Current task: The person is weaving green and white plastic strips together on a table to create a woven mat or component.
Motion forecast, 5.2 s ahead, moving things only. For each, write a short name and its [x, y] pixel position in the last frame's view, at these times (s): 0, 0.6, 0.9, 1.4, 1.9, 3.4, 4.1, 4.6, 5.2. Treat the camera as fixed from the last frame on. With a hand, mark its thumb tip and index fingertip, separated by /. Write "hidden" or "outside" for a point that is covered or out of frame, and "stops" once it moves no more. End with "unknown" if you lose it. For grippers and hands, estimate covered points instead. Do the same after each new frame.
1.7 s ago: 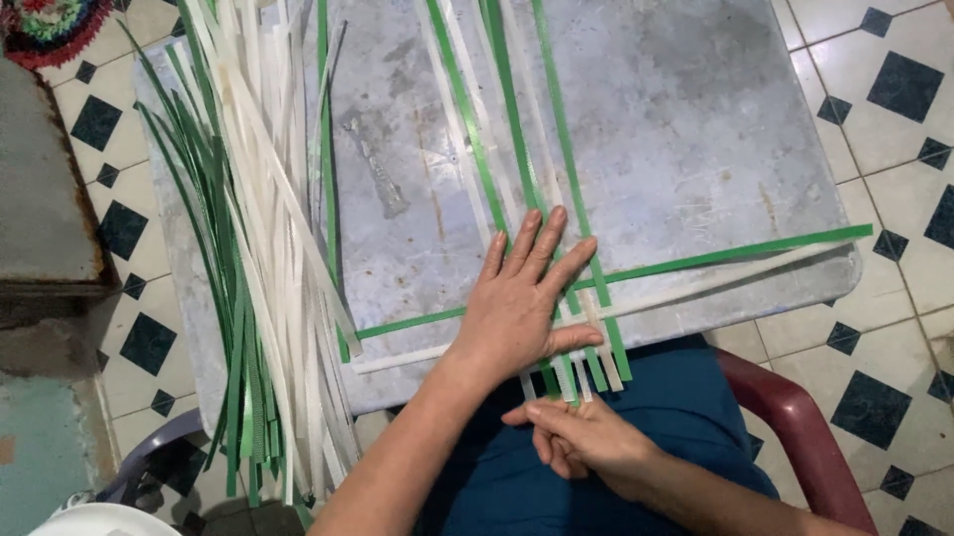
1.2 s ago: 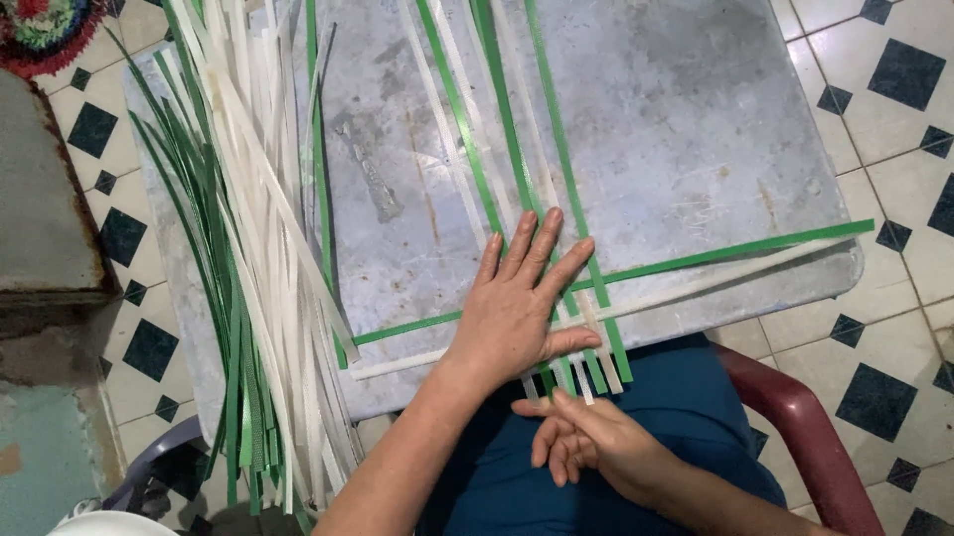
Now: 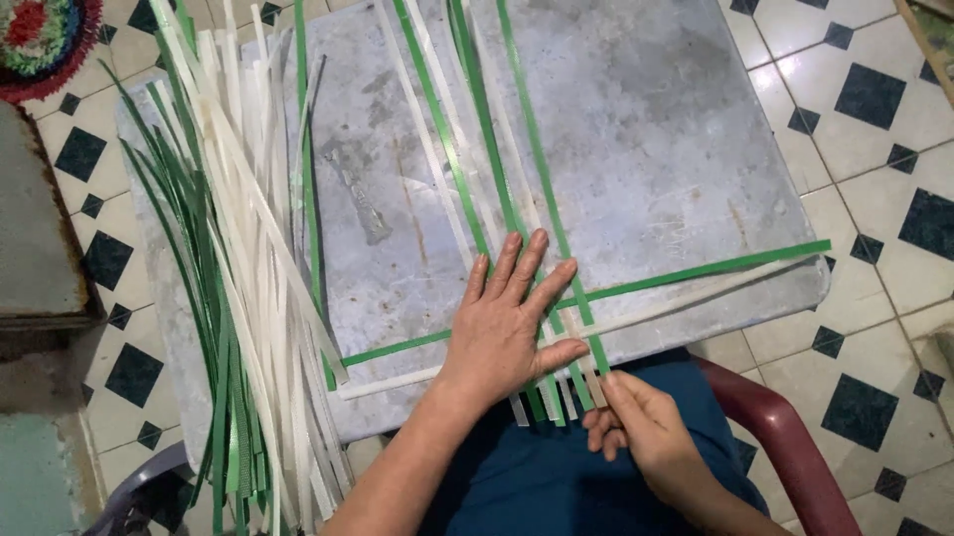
white plastic strip: [255, 194] [255, 194] [255, 194] [255, 194] hidden [320, 160] [640, 83] [641, 75] [621, 112]
left hand: [588, 346]/[572, 260] [587, 346]/[568, 260] [587, 346]/[567, 255] [589, 351]/[566, 255] [583, 352]/[566, 254] [569, 342]/[573, 284] [588, 344]/[569, 251] stops
right hand: [605, 378]/[588, 403] [602, 374]/[597, 418] [599, 375]/[592, 414] [625, 310]/[621, 275] [550, 300]/[532, 264] [320, 239]/[342, 238] [626, 205]/[631, 207] [626, 163]/[630, 167] [614, 204]/[618, 206]

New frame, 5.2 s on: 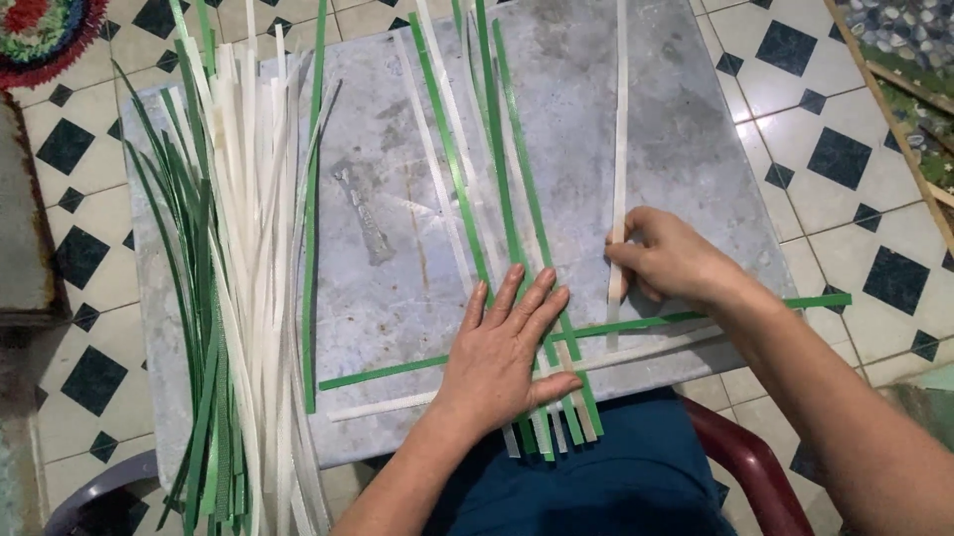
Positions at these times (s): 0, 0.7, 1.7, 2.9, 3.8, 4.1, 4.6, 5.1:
white plastic strip: [620, 161] [670, 173] [649, 226] [570, 235] [559, 237] stops
left hand: [585, 384]/[566, 289] [582, 380]/[568, 290] [585, 384]/[564, 292] [578, 372]/[559, 283] [584, 378]/[564, 289] [578, 377]/[564, 285] [577, 370]/[563, 283] [575, 367]/[556, 283]
right hand: [609, 246]/[612, 247] [621, 260]/[660, 236] [611, 346]/[639, 356] [606, 411]/[627, 411] [553, 242]/[554, 244] [636, 374]/[618, 354] [642, 345]/[620, 343] [604, 357]/[585, 311]

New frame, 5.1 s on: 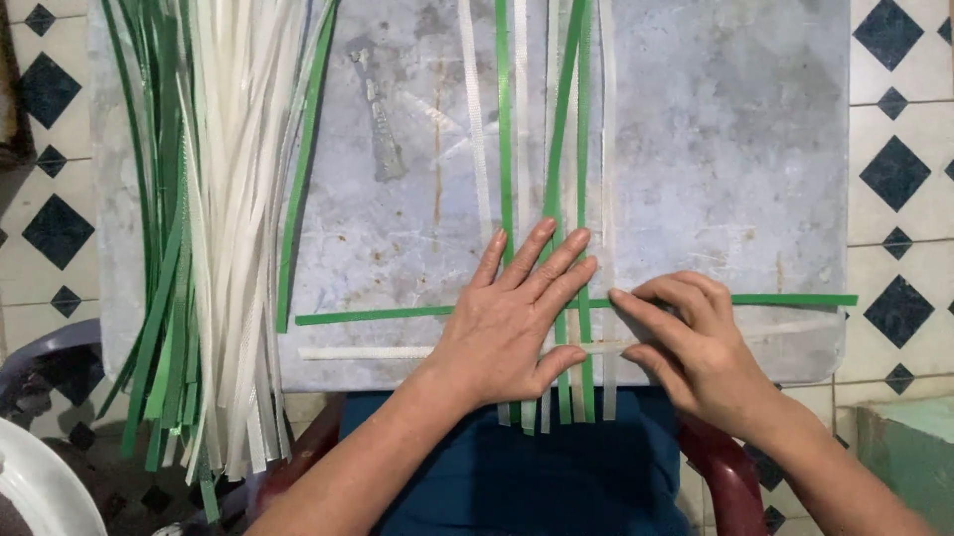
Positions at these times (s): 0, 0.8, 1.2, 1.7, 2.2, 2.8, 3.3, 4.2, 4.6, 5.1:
white plastic strip: [608, 201] [588, 199] stops
green plastic strip: [307, 127] [307, 127] [307, 127] [307, 127] [307, 127] [307, 127] [307, 127] [307, 127] [307, 127] [305, 63]
left hand: [589, 353]/[595, 257] [582, 353]/[591, 254] [597, 382]/[591, 250] [622, 388]/[602, 256] [621, 369]/[610, 255] [621, 364]/[615, 259] [616, 372]/[612, 262] [596, 326]/[608, 258] [605, 363]/[601, 252] [608, 384]/[604, 264]
right hand: [624, 350]/[619, 296] [595, 358]/[596, 281] [598, 355]/[594, 280] [604, 360]/[606, 283] [615, 355]/[615, 288] [620, 356]/[620, 301] [618, 349]/[617, 304] [253, 155]/[272, 183] [215, 213]/[240, 245] [304, 199]/[326, 232]

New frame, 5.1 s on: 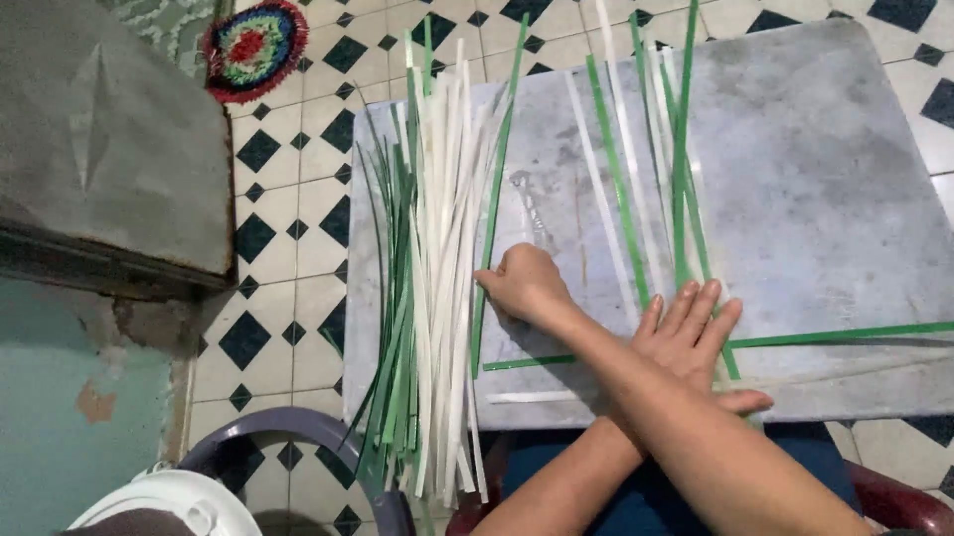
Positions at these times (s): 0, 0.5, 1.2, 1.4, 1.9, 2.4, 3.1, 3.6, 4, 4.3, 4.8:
green plastic strip: [496, 186] [509, 223] [837, 139] [826, 166] [797, 171] [729, 186] [730, 198] [727, 194] [735, 194] stops
left hand: [766, 406]/[736, 304] [754, 405]/[733, 307] [768, 398]/[741, 298] [766, 397]/[742, 297] [768, 396]/[744, 296] [770, 394]/[772, 313] [769, 396]/[768, 314] [774, 394]/[756, 319] stops
right hand: [483, 277]/[499, 300] [500, 291]/[513, 296] [818, 213]/[828, 216] [804, 245]/[813, 245] [780, 256]/[792, 258] [733, 270]/[756, 269] [816, 395]/[814, 393] [770, 333]/[780, 331] [752, 278]/[771, 281] [828, 382]/[818, 378] [809, 372]/[792, 349]

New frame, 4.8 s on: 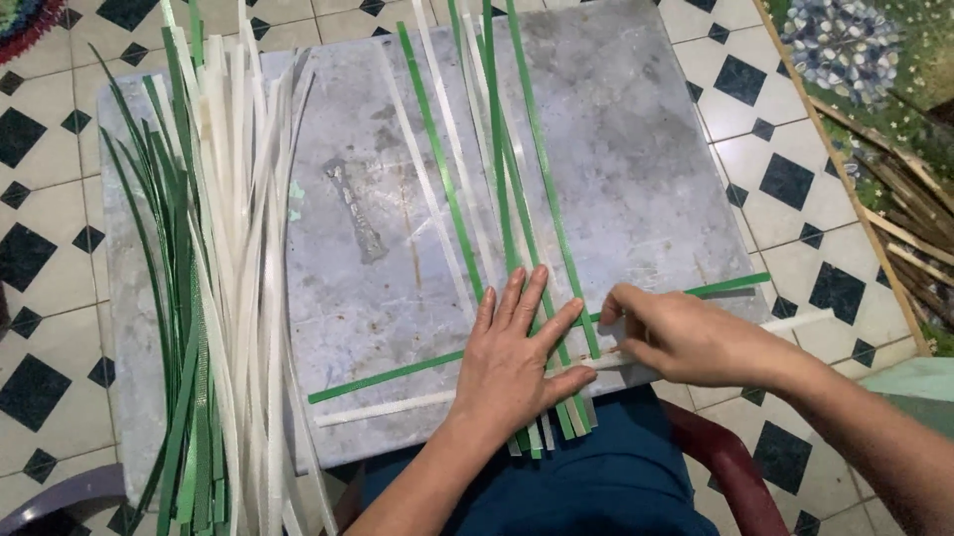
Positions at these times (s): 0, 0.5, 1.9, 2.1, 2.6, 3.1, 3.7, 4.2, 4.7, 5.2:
green plastic strip: [546, 171] [540, 175] [558, 219] [560, 221] [551, 228] [537, 222] [528, 216] [525, 221] [532, 226] [533, 222]
white plastic cross strip: [574, 366] [557, 357] stops
left hand: [597, 375]/[581, 303] [594, 373]/[580, 311] [600, 370]/[581, 311] [600, 371]/[583, 314] [594, 366]/[582, 309] [576, 351]/[561, 295] [575, 353]/[559, 298] [574, 350]/[554, 296] [578, 357]/[559, 290] [582, 357]/[562, 279]
right hand: [625, 348]/[612, 325] [579, 299]/[597, 296] [577, 295]/[590, 311] [578, 291]/[590, 310] [594, 427]/[573, 419] [579, 402]/[563, 433] [543, 253]/[544, 237] [538, 251]/[541, 236] [591, 430]/[551, 417] [585, 423]/[552, 418]

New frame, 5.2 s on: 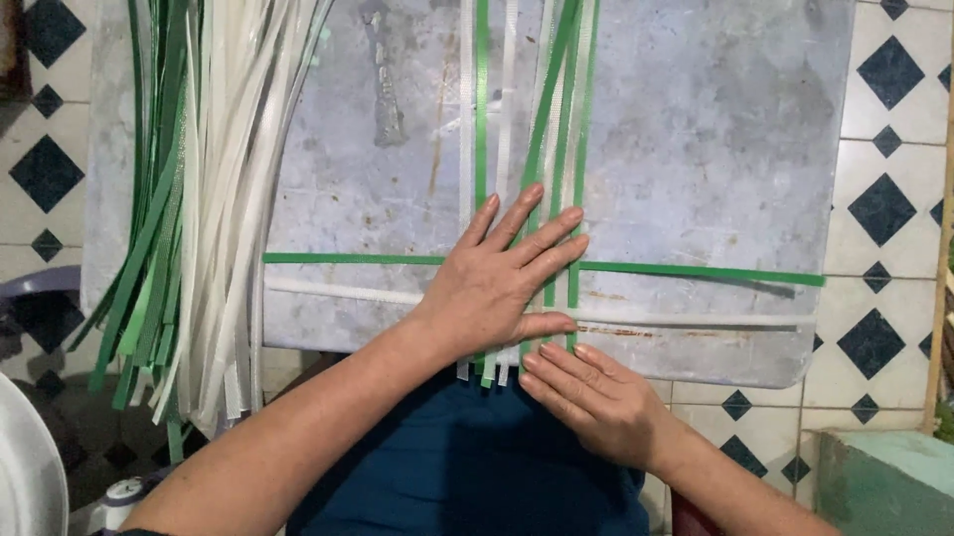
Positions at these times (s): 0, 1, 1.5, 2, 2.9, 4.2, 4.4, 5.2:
white plastic cross strip: [549, 311] [549, 311] [554, 306] [562, 303] [562, 303] [562, 309] [562, 307] [557, 329]
left hand: [578, 327]/[589, 236] [572, 321]/[586, 228] [582, 330]/[592, 239] [568, 324]/[558, 251] [559, 327]/[578, 236] [581, 329]/[591, 237] [583, 327]/[590, 236] [576, 333]/[547, 272]
right hand: [555, 393]/[522, 378] [582, 313]/[604, 260] [589, 303]/[593, 271] [494, 217]/[479, 190] [449, 261]/[450, 252] [611, 272]/[607, 275] [611, 271]/[608, 276] [439, 185]/[420, 158]

